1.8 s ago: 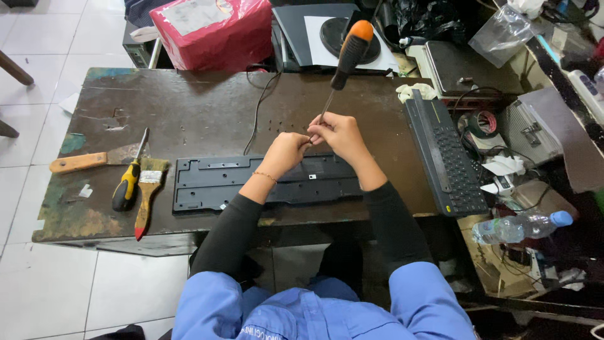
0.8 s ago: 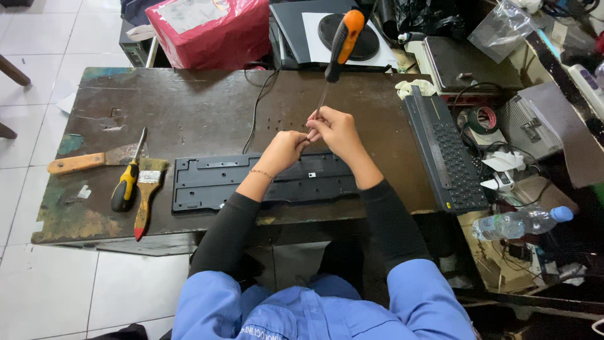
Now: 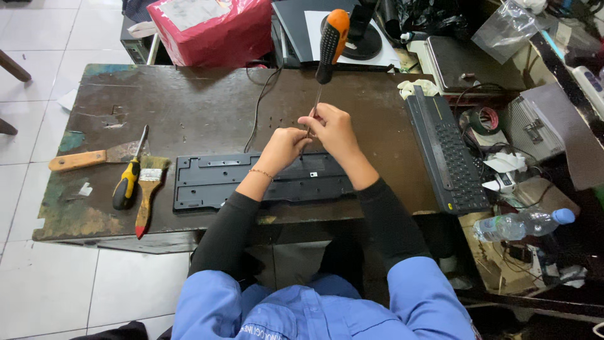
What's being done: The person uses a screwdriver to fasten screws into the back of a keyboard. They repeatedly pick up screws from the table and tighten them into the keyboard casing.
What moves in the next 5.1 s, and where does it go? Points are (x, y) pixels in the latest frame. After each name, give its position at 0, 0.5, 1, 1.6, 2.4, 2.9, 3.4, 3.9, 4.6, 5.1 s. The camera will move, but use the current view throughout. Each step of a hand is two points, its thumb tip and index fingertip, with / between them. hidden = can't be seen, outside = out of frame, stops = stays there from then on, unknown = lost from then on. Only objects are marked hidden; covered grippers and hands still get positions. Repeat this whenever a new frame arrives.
long screwdriver with orange and black handle: (321, 86) (337, 85) (334, 88) (338, 87) (338, 90) (332, 87) (343, 89) (427, 95) (437, 112) (436, 119)
left hand: (309, 140)/(306, 143) (310, 147)/(308, 142) (307, 146)/(310, 144) (302, 142)/(307, 140) (307, 152)/(303, 150) (310, 150)/(303, 147) (300, 161)/(298, 157) (305, 138)/(302, 134) (265, 113)/(267, 111) (268, 116)/(269, 117)
right hand: (301, 118)/(311, 120) (309, 117)/(322, 120) (313, 116)/(314, 117) (313, 119)/(320, 121) (314, 124)/(314, 114) (311, 124)/(312, 113) (319, 123)/(319, 119) (370, 107)/(371, 105) (384, 118)/(384, 117) (381, 121)/(380, 122)

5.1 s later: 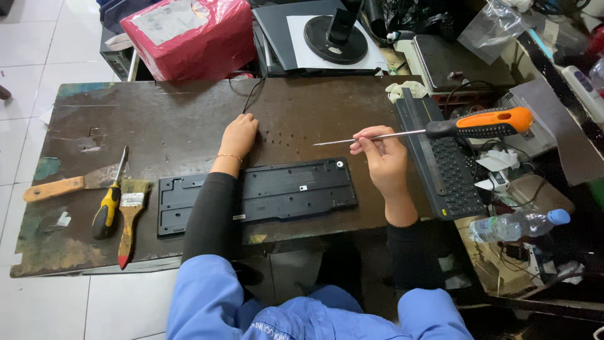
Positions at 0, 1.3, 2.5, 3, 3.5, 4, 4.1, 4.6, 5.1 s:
long screwdriver with orange and black handle: (421, 132) (436, 240) (307, 108) (273, 99) (267, 96) (260, 101) (260, 101) (264, 100) (256, 106)
small black screw: hidden (256, 205) (253, 180) stops
left hand: (252, 128)/(253, 129) (253, 207)/(253, 204) (254, 179)/(256, 155) (252, 176)/(253, 149) (252, 177)/(254, 152) (251, 177)/(255, 155) (250, 177)/(254, 159) (255, 167)/(255, 157) (253, 166)/(253, 159)
right hand: (365, 135)/(364, 137) (344, 227)/(346, 224) (275, 145)/(275, 146) (256, 138)/(257, 137) (255, 137)/(255, 137) (252, 139)/(253, 139) (252, 140)/(253, 140) (253, 139)/(255, 141) (245, 142)/(250, 143)

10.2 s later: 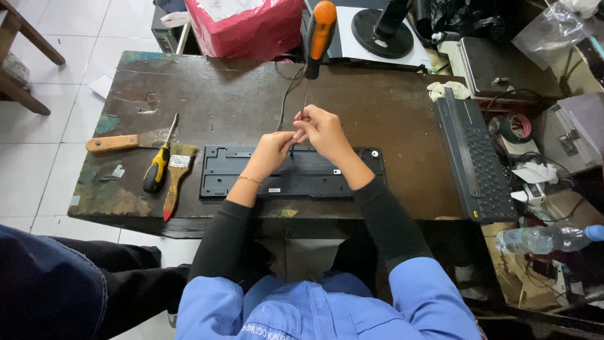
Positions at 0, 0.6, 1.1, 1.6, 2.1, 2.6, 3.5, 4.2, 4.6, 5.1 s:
long screwdriver with orange and black handle: (310, 81) (313, 85) (310, 85) (318, 80) (324, 84) (341, 94) (389, 112) (453, 173) (455, 175) (457, 180)
left hand: (295, 141)/(297, 139) (288, 142)/(295, 137) (294, 145)/(298, 140) (296, 143)/(295, 140) (288, 156)/(290, 152) (290, 156)/(286, 152) (290, 156)/(288, 153) (290, 155)/(288, 153) (291, 156)/(287, 150) (293, 133)/(292, 130)
right hand: (298, 122)/(297, 120) (292, 123)/(304, 126) (295, 126)/(296, 128) (300, 127)/(300, 119) (305, 124)/(301, 116) (310, 127)/(308, 123) (337, 130)/(335, 127) (383, 166)/(381, 165) (386, 171)/(383, 171) (388, 171)/(386, 171)

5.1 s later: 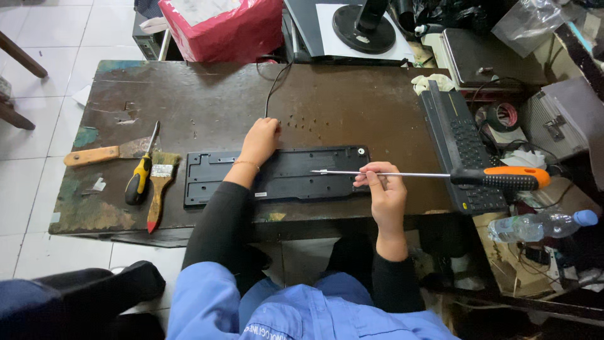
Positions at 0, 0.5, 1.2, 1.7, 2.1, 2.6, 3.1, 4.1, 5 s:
long screwdriver with orange and black handle: (440, 176) (448, 180) (440, 181) (437, 195) (434, 210) (436, 216) (438, 219) (424, 114) (312, 74)
small black screw: hidden hidden hidden (262, 149) (278, 172) (280, 176) (280, 175) (276, 151) (254, 148)
left hand: (278, 136)/(276, 132) (272, 124)/(274, 122) (270, 121)/(269, 118) (259, 156)/(259, 149) (273, 174)/(274, 166) (276, 177)/(278, 169) (276, 178)/(277, 172) (276, 153)/(281, 142) (256, 151)/(261, 131)
right hand: (371, 170)/(369, 170) (379, 170)/(376, 170) (371, 171)/(367, 171) (358, 180)/(356, 179) (355, 191)/(353, 188) (356, 194)/(353, 193) (357, 196)/(354, 194) (336, 133)/(350, 114) (276, 114)/(278, 101)

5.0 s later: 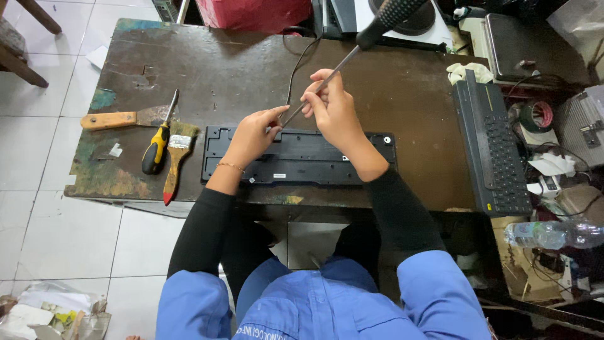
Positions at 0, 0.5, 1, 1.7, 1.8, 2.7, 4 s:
long screwdriver with orange and black handle: (356, 50) (328, 49) (291, 52) (260, 52) (256, 52) (251, 60) (265, 62)
small black screw: (280, 127) (260, 132) (250, 139) (250, 144) (250, 143) hidden hidden
left hand: (280, 130)/(287, 109) (255, 128)/(260, 115) (242, 135)/(252, 122) (254, 123)/(254, 115) (253, 122)/(253, 118) (257, 118)/(253, 120) (262, 117)/(257, 119)
right hand: (310, 93)/(315, 78) (287, 94)/(290, 83) (265, 98)/(267, 88) (243, 100)/(255, 95) (241, 102)/(253, 98) (240, 102)/(250, 101) (253, 95)/(252, 96)

